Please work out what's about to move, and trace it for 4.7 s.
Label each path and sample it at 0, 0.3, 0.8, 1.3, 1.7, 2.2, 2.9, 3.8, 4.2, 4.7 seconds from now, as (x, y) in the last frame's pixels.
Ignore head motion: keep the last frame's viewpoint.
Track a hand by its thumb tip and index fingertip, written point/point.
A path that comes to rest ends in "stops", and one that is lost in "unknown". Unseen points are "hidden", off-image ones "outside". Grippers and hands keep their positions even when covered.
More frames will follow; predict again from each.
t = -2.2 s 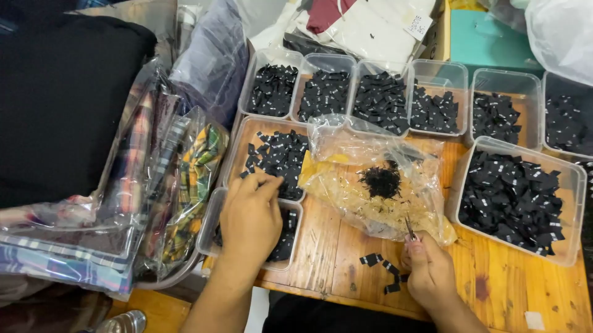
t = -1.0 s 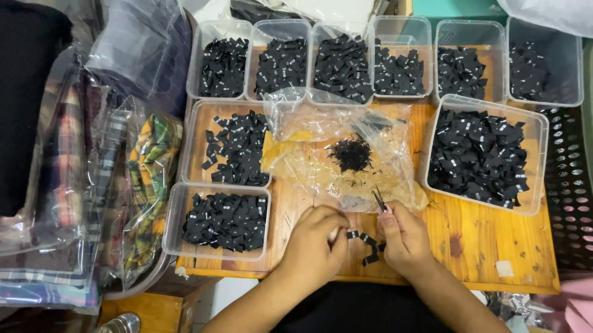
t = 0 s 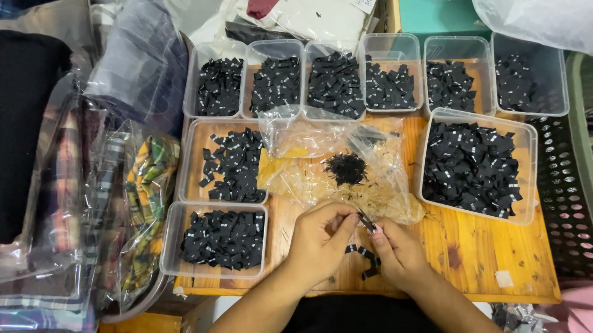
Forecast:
left hand: (355, 218)/(360, 217) (355, 218)/(359, 218) (356, 219)/(360, 219) (356, 219)/(360, 219) (356, 219)/(360, 220) (358, 221)/(361, 223) (357, 219)/(360, 214) (350, 215)/(351, 209) stops

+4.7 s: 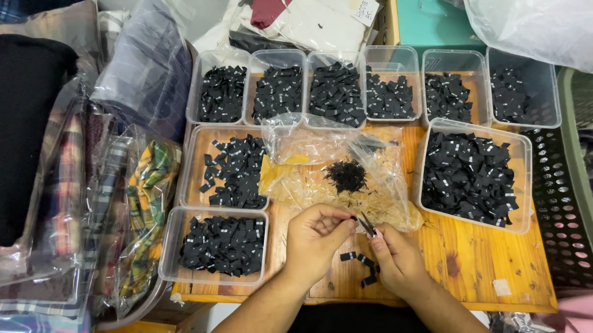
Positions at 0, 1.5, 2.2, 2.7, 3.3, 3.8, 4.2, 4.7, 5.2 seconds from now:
small black fabric label: (354, 218) (357, 225) (357, 226) (356, 226) (356, 227) (358, 224) (349, 219) (319, 231) hidden
left hand: (355, 225)/(350, 217) (354, 227)/(343, 205) (355, 227)/(344, 208) (355, 230)/(345, 209) (358, 233)/(349, 209) (355, 226)/(349, 205) (336, 216)/(341, 201) (315, 235)/(314, 220) (235, 206)/(226, 185)

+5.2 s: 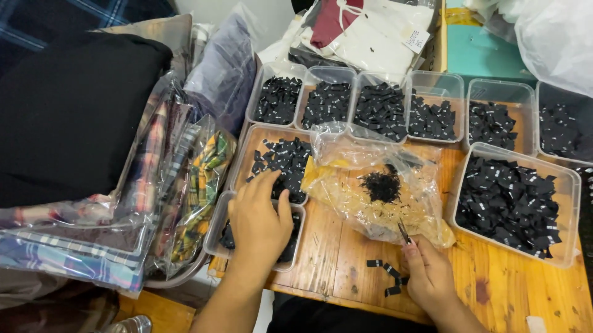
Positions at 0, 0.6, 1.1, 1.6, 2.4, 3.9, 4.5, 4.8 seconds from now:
small black fabric label: (374, 264) (374, 264) (382, 239) (390, 212) (391, 216) (397, 228) stops
left hand: (284, 192)/(278, 173) (377, 265)/(382, 255) (382, 257)/(383, 259) (393, 216)/(390, 217) (392, 220)/(396, 209) (398, 230)/(398, 226) stops

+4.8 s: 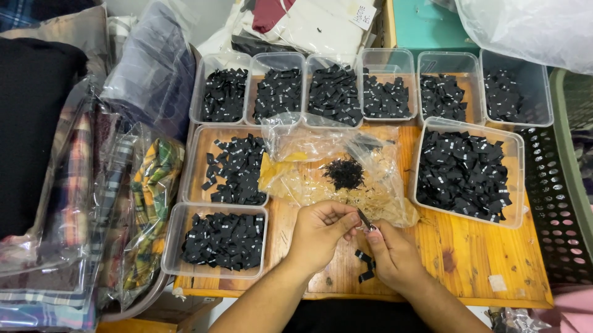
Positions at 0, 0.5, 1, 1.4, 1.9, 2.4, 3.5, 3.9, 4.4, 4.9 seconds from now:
small black fabric label: (359, 214) (359, 213) (354, 213) (355, 214) (353, 212) (350, 204) (353, 207) (354, 204) (360, 210) (361, 212)
left hand: (358, 218)/(358, 215) (359, 217)/(358, 214) (362, 220)/(361, 207) (361, 218)/(362, 211) (361, 217)/(362, 209) (350, 205)/(362, 193) (356, 213)/(352, 207) (352, 210)/(355, 199) (357, 214)/(362, 214) (360, 216)/(363, 214)

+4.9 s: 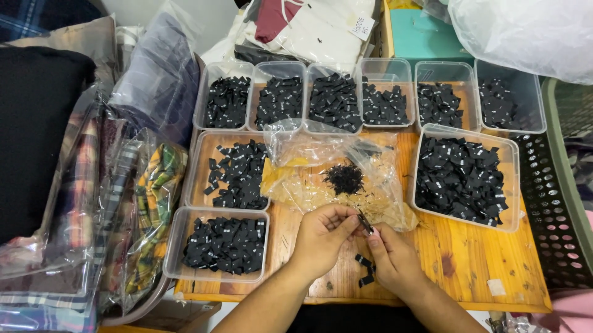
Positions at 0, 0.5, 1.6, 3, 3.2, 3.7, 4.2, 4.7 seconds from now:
left hand: (358, 220)/(360, 218) (358, 220)/(360, 219) (358, 219)/(361, 219) (336, 207)/(354, 203) (335, 207)/(355, 204) (348, 219)/(354, 212) (249, 219)/(253, 213) (238, 213)/(246, 196)

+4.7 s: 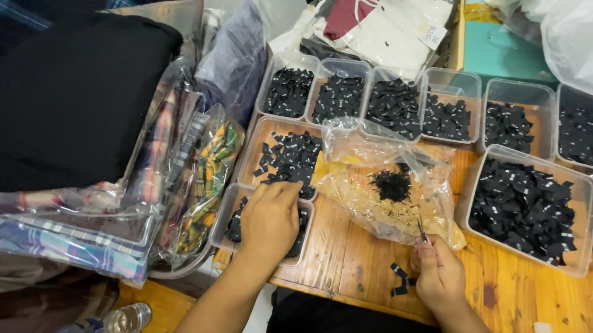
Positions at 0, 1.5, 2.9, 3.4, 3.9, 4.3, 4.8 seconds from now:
small metal thread snips: (422, 230) (423, 231) (416, 231) (415, 231) (409, 232) stops
small black fabric label: (397, 269) (398, 234) (404, 220) stops
left hand: (291, 198)/(300, 183) (397, 238)/(407, 227) (405, 226)/(407, 214) (400, 221)/(406, 221) (403, 226)/(407, 228) stops

